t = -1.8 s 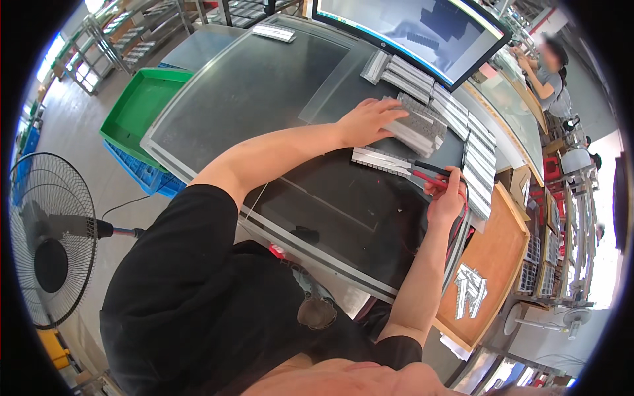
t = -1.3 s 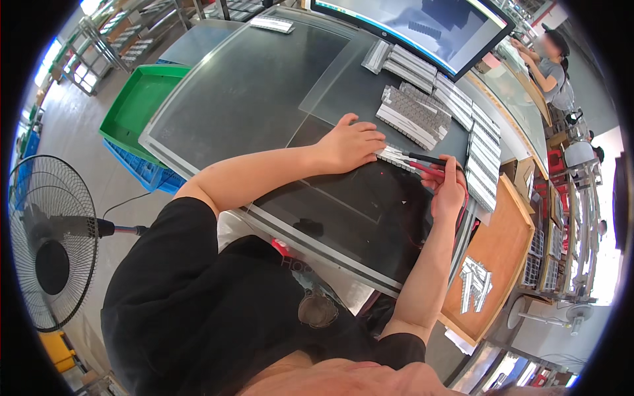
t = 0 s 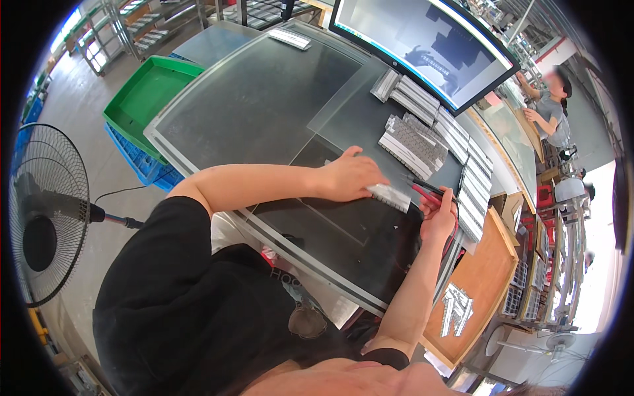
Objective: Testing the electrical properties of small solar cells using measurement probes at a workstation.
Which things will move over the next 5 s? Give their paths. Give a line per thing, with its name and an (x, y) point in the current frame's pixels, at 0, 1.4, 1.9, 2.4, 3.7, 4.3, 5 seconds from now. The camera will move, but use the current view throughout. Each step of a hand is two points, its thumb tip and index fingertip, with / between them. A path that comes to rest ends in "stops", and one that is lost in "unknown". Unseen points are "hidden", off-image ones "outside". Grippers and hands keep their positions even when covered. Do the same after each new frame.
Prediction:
solar cell strip: (386, 195) (366, 222) stops
solar cell strip: (405, 156) (394, 179) (390, 182) (383, 183) (385, 181) (385, 186) (483, 295)
left hand: (368, 194)/(385, 183) (376, 172)/(394, 153) (369, 173)/(393, 154) (360, 177)/(387, 159) (365, 177)/(387, 159) (370, 185)/(385, 159) (466, 286)/(488, 268)

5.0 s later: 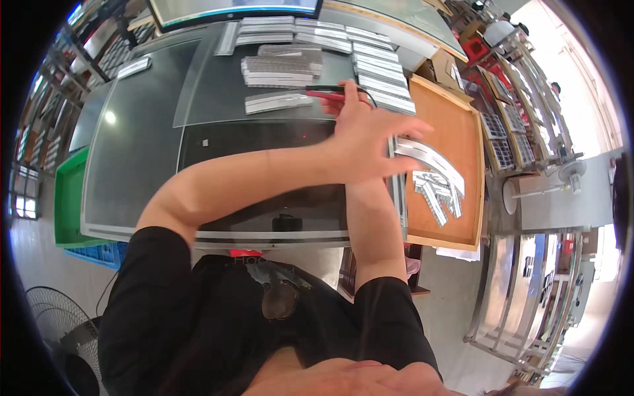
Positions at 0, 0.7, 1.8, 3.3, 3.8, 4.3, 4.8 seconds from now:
red and black test probes: (327, 92) (353, 83) (344, 118) (316, 94) (329, 78) (325, 81) (314, 85)
solar cell strip: (434, 160) (322, 97) (341, 86) hidden hidden hidden hidden
left hand: (405, 162)/(418, 127) (293, 112)/(304, 73) (315, 93)/(332, 61) (297, 88)/(312, 63) (257, 111)/(256, 84) (251, 109)/(256, 85) (252, 119)/(256, 100)
right hand: (340, 83)/(333, 84) (362, 74)/(348, 72) (378, 76)/(359, 73) (348, 75)/(333, 76) (345, 76)/(338, 70) (346, 77)/(340, 74) (335, 80)/(329, 74)

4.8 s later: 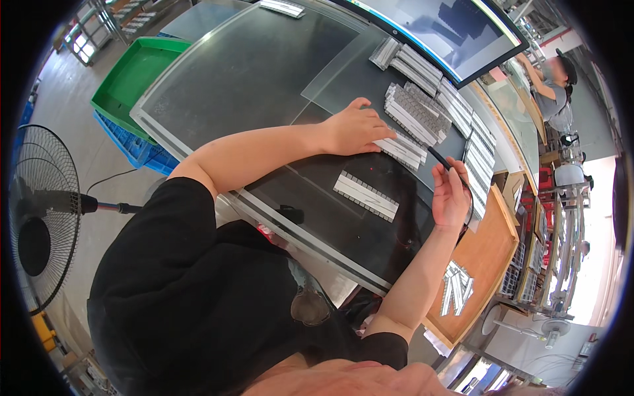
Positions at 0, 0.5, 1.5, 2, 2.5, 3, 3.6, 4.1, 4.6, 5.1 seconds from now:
red and black test probes: (441, 160) (437, 173) (426, 169) (425, 170) (437, 169) (437, 164) (438, 194) (442, 187) (443, 192) (441, 193)
solar cell strip: (397, 152) (396, 162) (397, 165) (396, 164) (397, 161) (410, 173) (468, 187) (442, 158) (436, 167) (437, 171)
left hand: (377, 148)/(392, 136) (376, 157)/(392, 146) (375, 158)/(389, 149) (375, 159)/(390, 149) (378, 158)/(392, 147) (392, 164)/(404, 149) (459, 179)/(460, 180) (434, 154)/(436, 162) unknown
right hand: (458, 170)/(457, 161) (463, 168)/(446, 166) (451, 163)/(436, 165) (450, 164)/(436, 165) (460, 167)/(447, 166) (459, 170)/(448, 163) (471, 176)/(461, 174) (474, 174)/(466, 164) (470, 175)/(464, 178) (469, 175)/(467, 170)

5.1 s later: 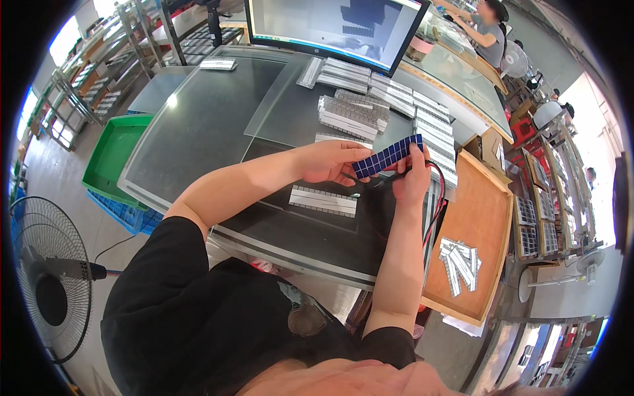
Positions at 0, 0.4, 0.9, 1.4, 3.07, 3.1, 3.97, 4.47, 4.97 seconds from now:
red and black test probes: (394, 174) (396, 172) (406, 168) (406, 162) (376, 158) (371, 159) (388, 151) (372, 158) (373, 159)
solar cell strip: (387, 156) (386, 153) (491, 223) (451, 280) stops
solar cell strip: (335, 139) (335, 139) (335, 139) (335, 139) (335, 139) (335, 139) (341, 150) (345, 160) (343, 160)
left hand: (367, 150)/(375, 159) (368, 147)/(376, 157) (486, 224)/(482, 219) (431, 234)/(450, 225) (328, 158)/(337, 130) (330, 164)/(341, 134) (321, 160)/(328, 142) (321, 159)/(329, 150) (322, 161)/(332, 147)
right hand: (414, 146)/(411, 143) (416, 146)/(410, 142) (431, 163)/(429, 151) (427, 156)/(421, 142) (399, 145)/(387, 151) (396, 145)/(384, 153) (411, 146)/(394, 143) (392, 146)/(382, 150) (393, 147)/(383, 152)

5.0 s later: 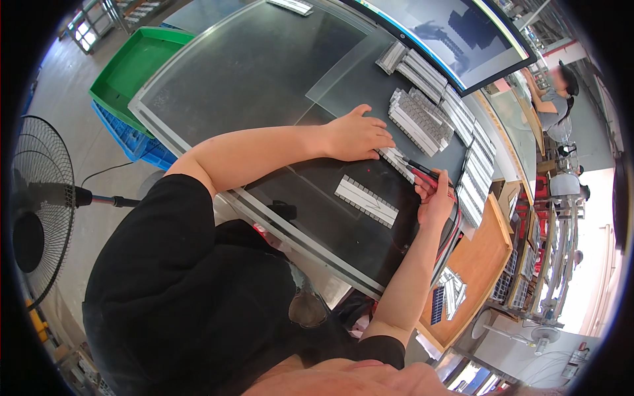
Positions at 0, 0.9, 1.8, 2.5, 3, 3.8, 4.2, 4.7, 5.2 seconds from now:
red and black test probes: (423, 173) (427, 174) (423, 172) (424, 173) (424, 173) (423, 173) (425, 173) (436, 176) (428, 165)
solar cell strip: (395, 162) (398, 162) (397, 161) (391, 154) (391, 154) (398, 162) (397, 161) (413, 158) (470, 301)
left hand: (375, 156)/(390, 146) (379, 155)/(394, 143) (378, 154)/(396, 143) (381, 113)/(386, 102) (368, 76)/(372, 74) (374, 154)/(382, 152) (378, 157)/(395, 146) (387, 145)/(402, 139) (458, 287)/(461, 287)

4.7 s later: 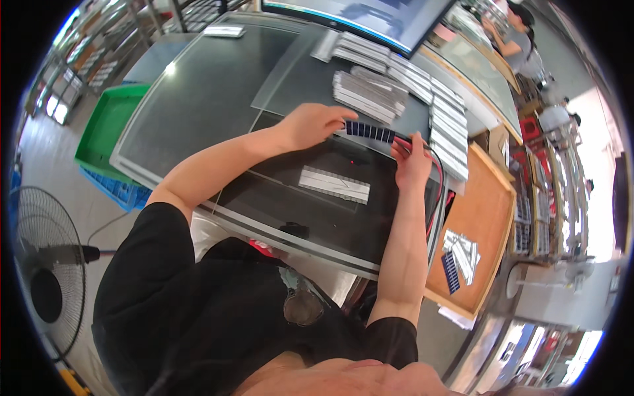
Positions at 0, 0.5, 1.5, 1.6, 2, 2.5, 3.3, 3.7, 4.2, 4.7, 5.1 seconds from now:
red and black test probes: (404, 143) (391, 134) (403, 140) (402, 139) (404, 140) (407, 141) (289, 288) (255, 249) (255, 251) (259, 259) (270, 254)
solar cell strip: (369, 132) (480, 260) hidden hidden hidden hidden hidden hidden hidden hidden hidden
small broken solar cell fragments: hidden (324, 125) (317, 137) (288, 143) (269, 137) (279, 145) (271, 171) (266, 184) (265, 191) hidden hidden
left hand: (339, 127)/(352, 117) (462, 248)/(466, 248) (299, 155)/(313, 136) (272, 163)/(283, 142) (325, 168)/(337, 146) (265, 155)/(276, 137) (302, 170)/(313, 142) (253, 194)/(261, 163) (254, 215)/(259, 179) (245, 253)/(246, 213) (250, 271)/(256, 241)
right hand: (417, 134)/(410, 138) (407, 128)/(399, 130) (422, 137)/(414, 138) (422, 136)/(414, 137) (422, 137)/(414, 137) (425, 138)/(417, 138) (286, 264)/(274, 254) (260, 225)/(245, 219) (259, 231)/(243, 218) (269, 239)/(256, 218) (276, 235)/(264, 221)

